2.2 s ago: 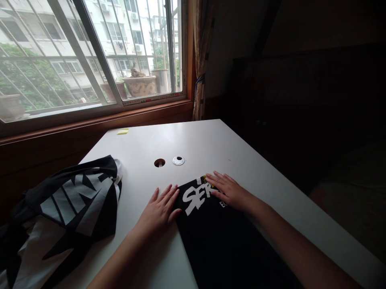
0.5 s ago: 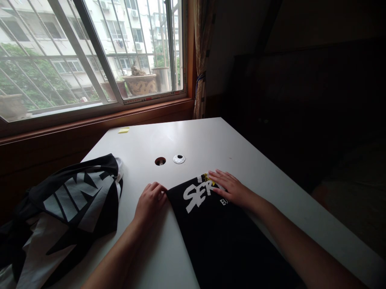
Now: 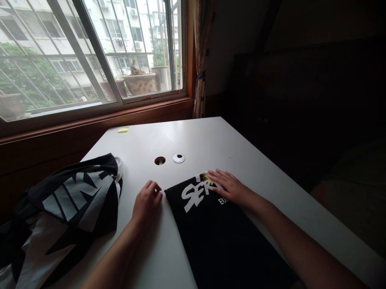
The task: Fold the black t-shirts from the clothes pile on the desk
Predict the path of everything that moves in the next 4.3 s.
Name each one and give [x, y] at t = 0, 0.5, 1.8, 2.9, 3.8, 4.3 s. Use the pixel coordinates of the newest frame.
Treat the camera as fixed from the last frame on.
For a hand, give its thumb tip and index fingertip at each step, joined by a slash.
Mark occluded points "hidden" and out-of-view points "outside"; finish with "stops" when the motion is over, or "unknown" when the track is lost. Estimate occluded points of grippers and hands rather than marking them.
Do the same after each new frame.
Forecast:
left hand: [160, 192]/[161, 194] [167, 193]/[171, 189] [162, 188]/[162, 191] [198, 241]/[206, 217] [198, 244]/[205, 216] unknown

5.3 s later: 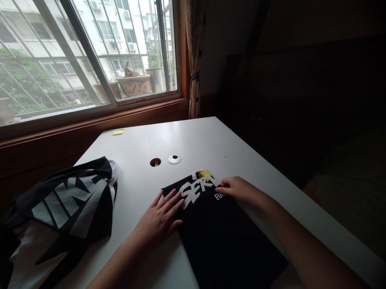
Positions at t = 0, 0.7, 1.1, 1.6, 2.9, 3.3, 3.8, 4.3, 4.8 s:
black t-shirt with white and yellow lettering: [217, 227] [225, 224] [254, 212] [278, 202] [279, 201] [277, 198] [283, 197] stops
left hand: [182, 223]/[188, 201] [176, 216]/[184, 201] [174, 214]/[182, 199] [172, 214]/[181, 205] [171, 216]/[181, 206] [171, 216]/[182, 206] [169, 215]/[179, 204] [73, 188]/[70, 182] [85, 190]/[84, 183]
right hand: [216, 190]/[225, 193] [228, 194]/[233, 196] [255, 185]/[260, 189] [228, 189]/[224, 174] [256, 183]/[254, 171] [259, 182]/[260, 171] [220, 182]/[220, 169] [216, 184]/[213, 173] [216, 185]/[213, 174]

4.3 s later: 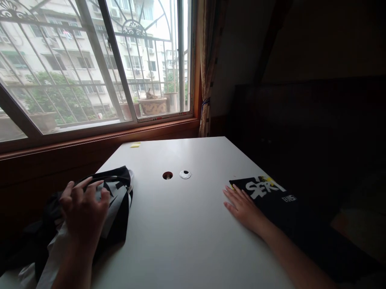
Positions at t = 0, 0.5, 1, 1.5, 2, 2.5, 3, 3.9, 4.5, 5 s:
black Nike t-shirt: [96, 209] [95, 208] [97, 206] [143, 204] [207, 224] [206, 225] [200, 224] [205, 238] [203, 240] [205, 241]
left hand: [108, 189]/[105, 183] [114, 192]/[113, 186] [114, 192]/[119, 186] [180, 230]/[187, 235] [195, 240]/[207, 227] [177, 213]/[180, 206] [151, 237]/[164, 230] [185, 252]/[185, 248] [169, 213]/[174, 209] [171, 218]/[177, 215]
right hand: [226, 203]/[223, 191] [226, 204]/[223, 192] [226, 204]/[222, 193] [226, 204]/[222, 194] [220, 218]/[214, 204] [236, 195]/[235, 193] [270, 182]/[269, 189] [226, 208]/[217, 197] [240, 200]/[236, 198] [243, 197]/[245, 198]

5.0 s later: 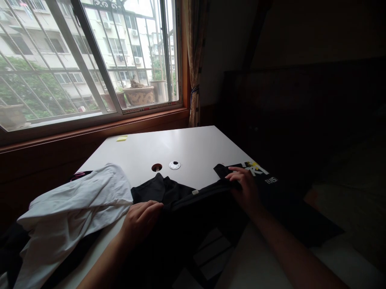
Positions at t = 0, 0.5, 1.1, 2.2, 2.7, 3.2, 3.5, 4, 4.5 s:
black Nike t-shirt: [192, 228] [189, 226] [185, 225] [186, 224] [184, 225] [185, 222] [186, 222] [191, 225] [190, 227]
left hand: [158, 210]/[164, 206] [167, 216]/[174, 202] [165, 208]/[168, 190] [160, 213]/[169, 207] [156, 210]/[164, 202] [159, 207]/[157, 215] [161, 208]/[161, 215] [169, 228]/[158, 238] [148, 205]/[158, 196]
right hand: [228, 182]/[230, 183] [227, 179]/[226, 176] [217, 191]/[212, 174] [213, 196]/[213, 196] [215, 195]/[219, 203] [214, 196]/[210, 187] [216, 196]/[218, 199] [209, 201]/[203, 191] [209, 200]/[203, 191]

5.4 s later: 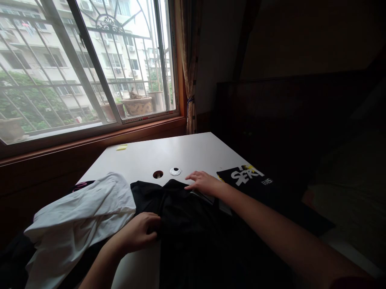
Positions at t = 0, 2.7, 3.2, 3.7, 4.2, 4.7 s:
black Nike t-shirt: [196, 233] [182, 224] [185, 211] [184, 211] [183, 197] [176, 177]
left hand: [153, 236]/[153, 236] [126, 152]/[129, 152] [137, 212]/[138, 210] [144, 235]/[145, 224] [161, 213]/[160, 203] [152, 182]/[151, 183]
right hand: [190, 190]/[186, 186] [216, 139]/[211, 139] [225, 212]/[231, 218] [242, 272]/[235, 241] [212, 219]/[207, 204] [199, 202]/[199, 188]

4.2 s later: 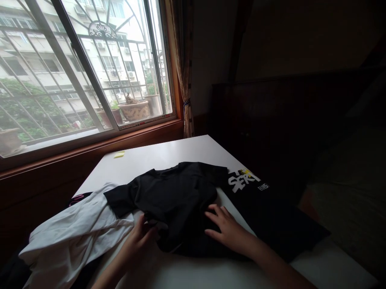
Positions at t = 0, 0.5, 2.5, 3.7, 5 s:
black Nike t-shirt: [178, 209] [171, 188] [175, 230] [175, 206] [176, 208]
left hand: [155, 228]/[155, 216] [147, 194]/[147, 194] unknown
right hand: [207, 232]/[203, 214] [194, 213]/[195, 197] [228, 247]/[213, 227] [205, 192]/[199, 187] [234, 228]/[231, 233]

